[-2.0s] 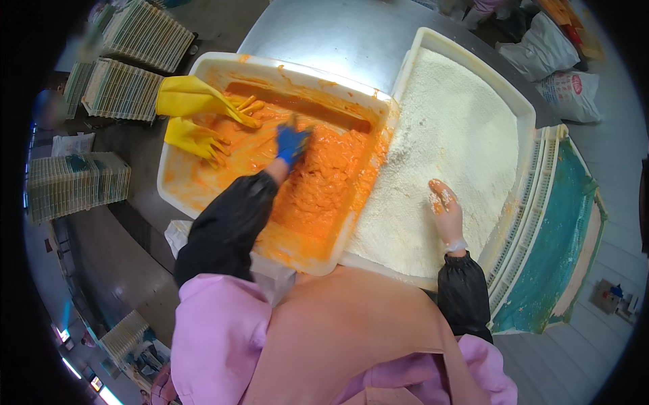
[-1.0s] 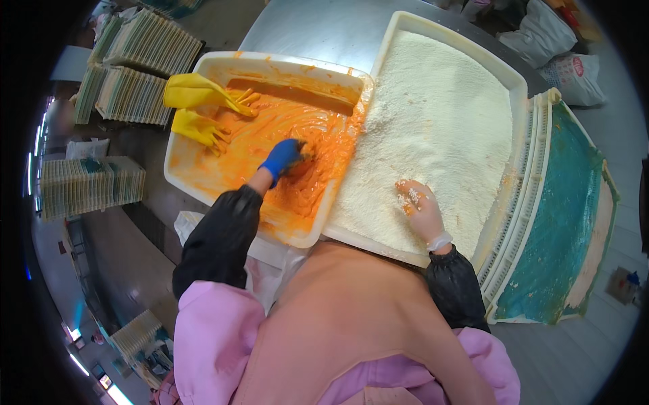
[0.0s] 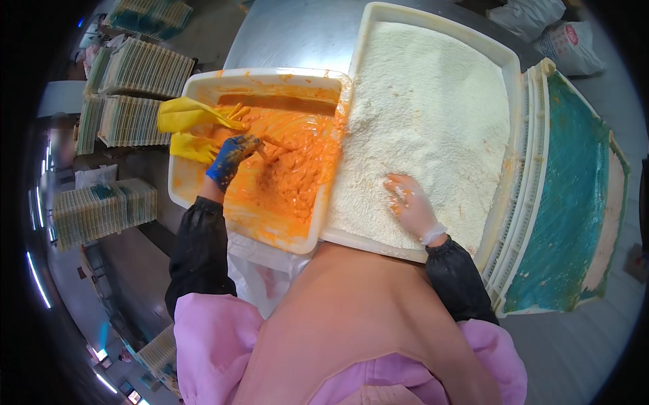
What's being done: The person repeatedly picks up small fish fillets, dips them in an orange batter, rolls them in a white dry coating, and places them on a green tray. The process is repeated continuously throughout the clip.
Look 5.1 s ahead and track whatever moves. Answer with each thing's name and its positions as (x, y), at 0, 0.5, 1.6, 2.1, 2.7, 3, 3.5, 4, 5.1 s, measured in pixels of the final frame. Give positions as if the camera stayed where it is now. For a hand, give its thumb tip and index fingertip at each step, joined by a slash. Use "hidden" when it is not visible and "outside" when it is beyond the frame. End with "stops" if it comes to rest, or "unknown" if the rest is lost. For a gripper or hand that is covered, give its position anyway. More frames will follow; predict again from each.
long battered fish strip: (270, 148) (405, 188) (540, 107) hidden hidden hidden (542, 110) stops
battered fish strip: hidden hidden hidden (261, 150) (380, 174) (428, 196) (511, 271) hidden hidden
left hand: (255, 139)/(259, 136) (377, 157)/(383, 153) (270, 165)/(273, 150) (258, 150)/(257, 146) (331, 156)/(338, 148) (275, 153)/(275, 147) (267, 147)/(268, 147) (261, 167)/(252, 153) (261, 121)/(264, 115)
right hand: (392, 201)/(389, 186) (429, 189)/(436, 179) (545, 120)/(547, 108) (528, 155)/(525, 130) (379, 186)/(395, 169) (423, 202)/(425, 191) (518, 280)/(526, 263) (524, 278)/(530, 254) (430, 242)/(426, 224)

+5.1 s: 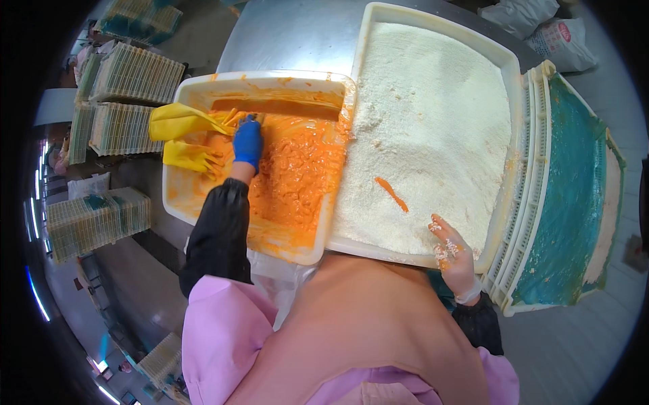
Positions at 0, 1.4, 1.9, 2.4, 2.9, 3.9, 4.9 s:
battered fish strip: (391, 193) (391, 193) (381, 169) (490, 192) (539, 192) hidden hidden
battered fish strip: hidden hidden hidden hidden hidden (257, 141) (544, 185)
left hand: (258, 125)/(261, 118) (377, 177)/(386, 176) (317, 146)/(323, 138) (280, 172)/(283, 163) (258, 167)/(261, 154) (265, 137)/(267, 130) (271, 180)/(275, 176)
right hand: (438, 246)/(434, 229) (433, 254)/(432, 236) (367, 185)/(384, 156) (485, 190)/(479, 180) (541, 202)/(546, 180) (515, 251)/(512, 222) (543, 195)/(543, 178)

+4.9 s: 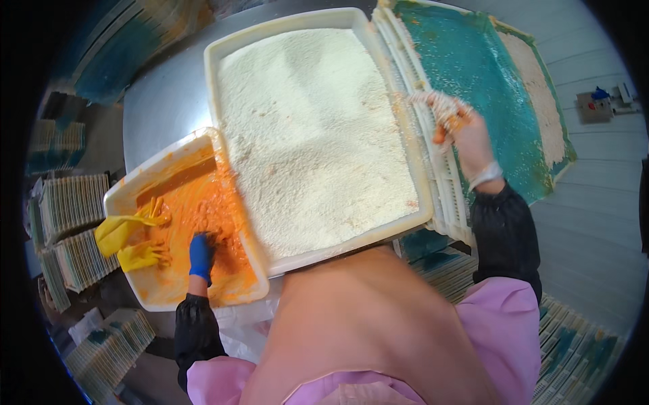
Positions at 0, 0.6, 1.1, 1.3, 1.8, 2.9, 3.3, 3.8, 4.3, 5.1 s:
battered fish strip: (436, 107) (449, 124) stops
short curved battered fish strip: hidden hidden (195, 210) (317, 205) stops
battered fish strip: hidden hidden hidden hidden hidden (297, 151) (376, 139) (419, 36) (415, 46) hidden
left hand: (211, 241)/(213, 235) (204, 239)/(205, 229) (195, 202)/(199, 196) (295, 208)/(302, 198) (198, 209)/(196, 206) (258, 149)/(261, 140) (194, 230)/(194, 219) (215, 239)/(214, 227) (223, 248)/(221, 237) (187, 223)/(185, 221)
right hand: (440, 117)/(431, 101) (453, 117)/(451, 93) (466, 166)/(445, 133) (394, 207)/(377, 177) (369, 217)/(351, 190) (315, 170)/(333, 144) (366, 135)/(365, 132) (427, 47)/(429, 40) (409, 29)/(408, 19) (455, 152)/(427, 127)

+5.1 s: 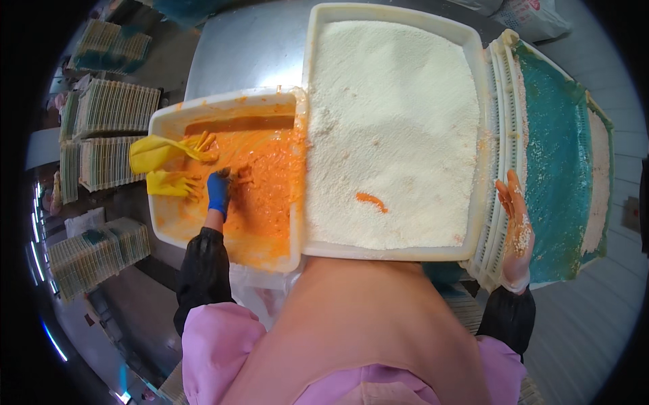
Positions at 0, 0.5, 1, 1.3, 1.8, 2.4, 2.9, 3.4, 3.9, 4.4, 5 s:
short curved battered fish strip: (372, 200) (372, 200) (372, 200) (336, 189) (391, 189) (527, 89) (523, 91) hidden hidden hidden hidden
left hand: (231, 170)/(230, 167) (236, 164)/(239, 169) (348, 197)/(348, 191) (322, 182)/(324, 175) (261, 185)/(264, 178) (249, 186)/(252, 178) (240, 187)/(240, 182) (252, 174)/(253, 156) (294, 172)/(287, 149) (257, 192)/(249, 185) (234, 176)/(234, 180)
right hand: (526, 217)/(511, 181) (484, 243)/(465, 210) (421, 236)/(421, 215) (340, 198)/(351, 170) (386, 192)/(384, 185) (530, 103)/(530, 89) (527, 88)/(524, 79) (394, 36)/(390, 27) (386, 161)/(392, 143) (400, 211)/(393, 191) (383, 215)/(381, 193)

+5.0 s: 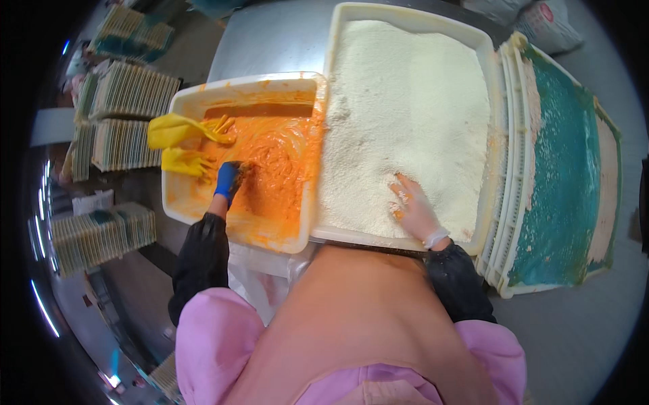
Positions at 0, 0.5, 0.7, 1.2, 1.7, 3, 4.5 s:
battered fish strip: (244, 169) (380, 179) (381, 179) (381, 179) (381, 179) (395, 183) hidden
left hand: (248, 161)/(248, 165) (342, 168)/(348, 161) (297, 129)/(298, 116) (307, 160)/(307, 149) (286, 128)/(291, 123) (276, 181)/(280, 171) (294, 136)/(295, 129)
right hand: (393, 205)/(392, 183) (426, 215)/(427, 195) (424, 210)/(427, 192) (424, 207)/(426, 190) (422, 210)/(424, 193) (385, 183)/(382, 185) (488, 218)/(488, 186)

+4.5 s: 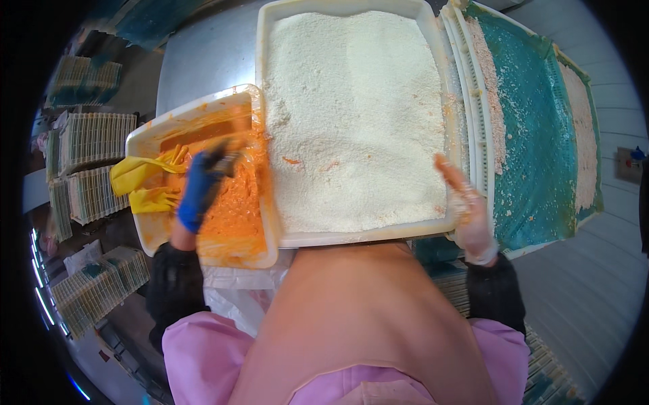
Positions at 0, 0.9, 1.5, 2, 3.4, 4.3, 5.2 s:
battered fish strip: (239, 145) (482, 125) (503, 130) (507, 135) (507, 135) (507, 135) hidden
battered fish strip: hidden hidden hidden hidden (424, 163) (488, 52) hidden
left hand: (238, 154)/(239, 147) (231, 191)/(234, 185) (248, 197)/(246, 180) (235, 206)/(230, 198) (239, 203)/(234, 196) (231, 205)/(232, 199) (221, 191)/(215, 184)
right hand: (453, 194)/(447, 160) (484, 130)/(471, 119) (508, 146)/(514, 123) (393, 194)/(388, 166) (415, 157)/(410, 157) (494, 50)/(496, 39) (518, 112)/(510, 85)

